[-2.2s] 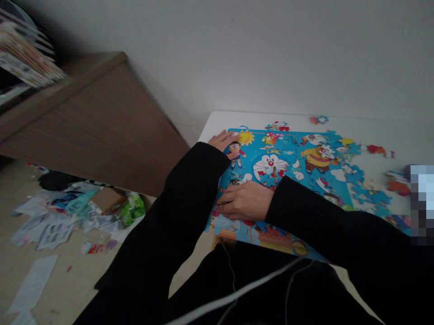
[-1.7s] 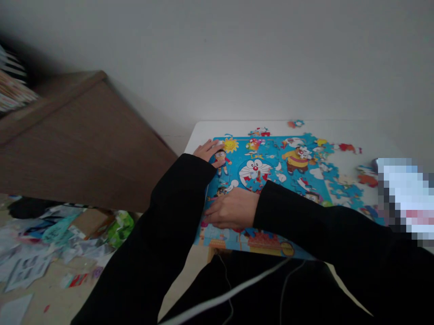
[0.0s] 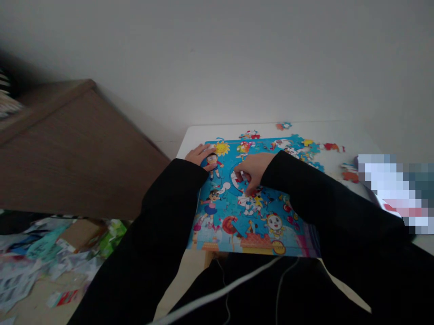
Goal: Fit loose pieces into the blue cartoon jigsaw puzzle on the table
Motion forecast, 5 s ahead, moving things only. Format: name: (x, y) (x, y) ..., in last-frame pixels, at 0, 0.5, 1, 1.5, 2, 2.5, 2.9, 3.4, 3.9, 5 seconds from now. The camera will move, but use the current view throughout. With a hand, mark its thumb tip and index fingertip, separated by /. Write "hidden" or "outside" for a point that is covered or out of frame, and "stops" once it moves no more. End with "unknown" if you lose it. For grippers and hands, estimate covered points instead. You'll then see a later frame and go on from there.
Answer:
light blue puzzle piece: (243, 180) (247, 167) (237, 191) hidden hidden hidden (226, 202) (237, 198) (249, 167) hidden
right hand: (247, 196)/(241, 181) (250, 176)/(244, 164) (244, 211)/(236, 190) (242, 193)/(236, 183) (232, 198)/(225, 193) (239, 195)/(241, 194) (231, 212)/(222, 206) (236, 208)/(237, 205) (257, 164)/(255, 163) (290, 143)/(285, 136)

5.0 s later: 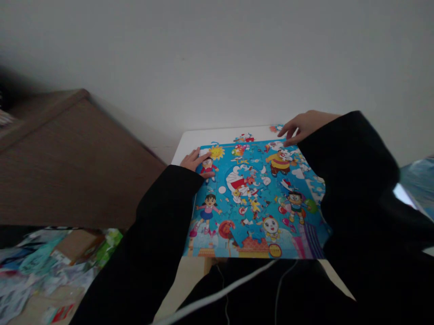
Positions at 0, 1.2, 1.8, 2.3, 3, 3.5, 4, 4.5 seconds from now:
puzzle piece with dark cartoon hair: hidden hidden hidden (260, 199) (262, 203) (233, 197) (217, 194) (214, 192)
left hand: (212, 174)/(208, 153) (212, 174)/(209, 153) (213, 174)/(210, 152) (213, 174)/(210, 152) (214, 174)/(211, 152) (217, 174)/(211, 152) (217, 174)/(212, 152) (218, 184)/(217, 154)
right hand: (284, 145)/(279, 138) (261, 151)/(257, 143) (258, 170)/(247, 158) (268, 208)/(257, 200) (272, 203)/(262, 195) (225, 208)/(227, 197) (214, 207)/(220, 196) (210, 211)/(219, 193)

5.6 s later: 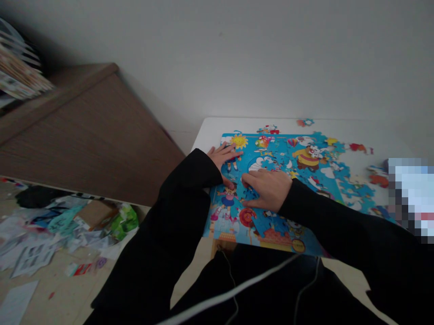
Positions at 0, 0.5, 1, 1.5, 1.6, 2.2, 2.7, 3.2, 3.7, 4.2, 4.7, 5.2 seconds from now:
right hand: (244, 201)/(247, 187) (254, 197)/(248, 188) (241, 202)/(236, 191) (244, 195)/(237, 190) (244, 195)/(236, 189) (243, 195)/(234, 190) (247, 208)/(246, 198) (248, 212)/(248, 204) (251, 205)/(248, 206) (250, 209)/(249, 205) (248, 214)/(247, 210) (255, 204)/(251, 202)

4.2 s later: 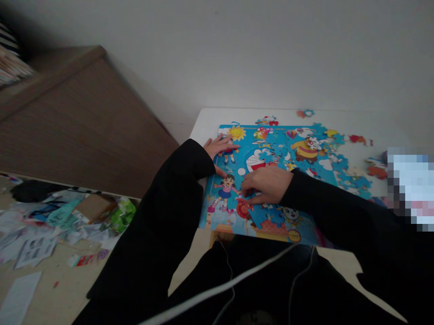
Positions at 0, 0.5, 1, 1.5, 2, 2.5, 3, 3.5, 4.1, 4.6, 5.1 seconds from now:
right hand: (247, 202)/(246, 198) (245, 206)/(244, 202) (251, 196)/(248, 195) (248, 199)/(247, 196) (250, 200)/(249, 198) (250, 202)/(249, 200) (256, 188)/(256, 190) (274, 214)/(268, 204) (276, 166)/(271, 157) (274, 164)/(271, 154) (282, 162)/(278, 159)

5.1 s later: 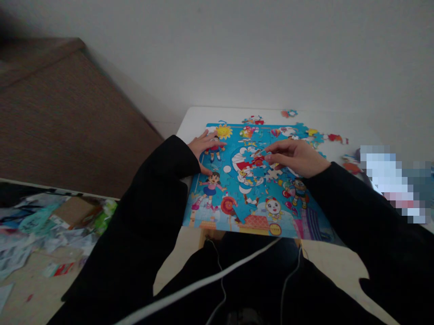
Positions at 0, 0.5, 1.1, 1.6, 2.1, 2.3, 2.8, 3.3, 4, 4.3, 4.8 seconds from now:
red and blue puzzle piece: (258, 159) (223, 201) (223, 200) (224, 192) (224, 195) (225, 199) (234, 201) (242, 206) (263, 192) (261, 194) (258, 206)
left hand: (210, 177)/(226, 143) (210, 178)/(226, 144) (210, 177)/(226, 144) (211, 178)/(226, 144) (213, 176)/(225, 144) (214, 176)/(225, 144) (216, 174)/(226, 144) (223, 235)/(233, 216) (264, 233)/(251, 198) (240, 220)/(235, 200) (228, 201)/(229, 194)
right hand: (264, 159)/(261, 156) (223, 196)/(218, 194) (223, 200)/(219, 197) (221, 202)/(219, 195) (222, 206)/(217, 196) (223, 212)/(213, 199) (235, 202)/(231, 198) (248, 208)/(247, 204) (267, 198)/(271, 193) (266, 199)/(269, 194) (263, 206)/(267, 203)

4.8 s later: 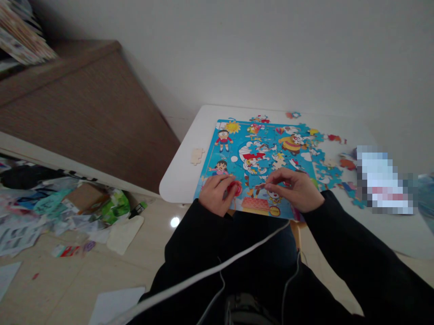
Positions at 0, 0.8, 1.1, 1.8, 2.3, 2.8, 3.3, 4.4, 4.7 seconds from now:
red and blue puzzle piece: (260, 187) (248, 181) (249, 183) (247, 190) (237, 190) stops
left hand: (234, 184)/(234, 179) (233, 203)/(232, 195) (231, 210)/(228, 200) (234, 209)/(233, 199) (234, 208)/(235, 196) (234, 212)/(235, 200) (233, 213)/(234, 199) (229, 205)/(231, 191) (230, 205)/(230, 192)
right hand: (264, 186)/(268, 186) (250, 185)/(249, 184) (251, 187)/(249, 185) (249, 187)/(248, 187) (242, 189)/(239, 189) (240, 195)/(235, 193) (240, 203)/(236, 191) (239, 192)/(236, 189) (238, 190)/(236, 188)

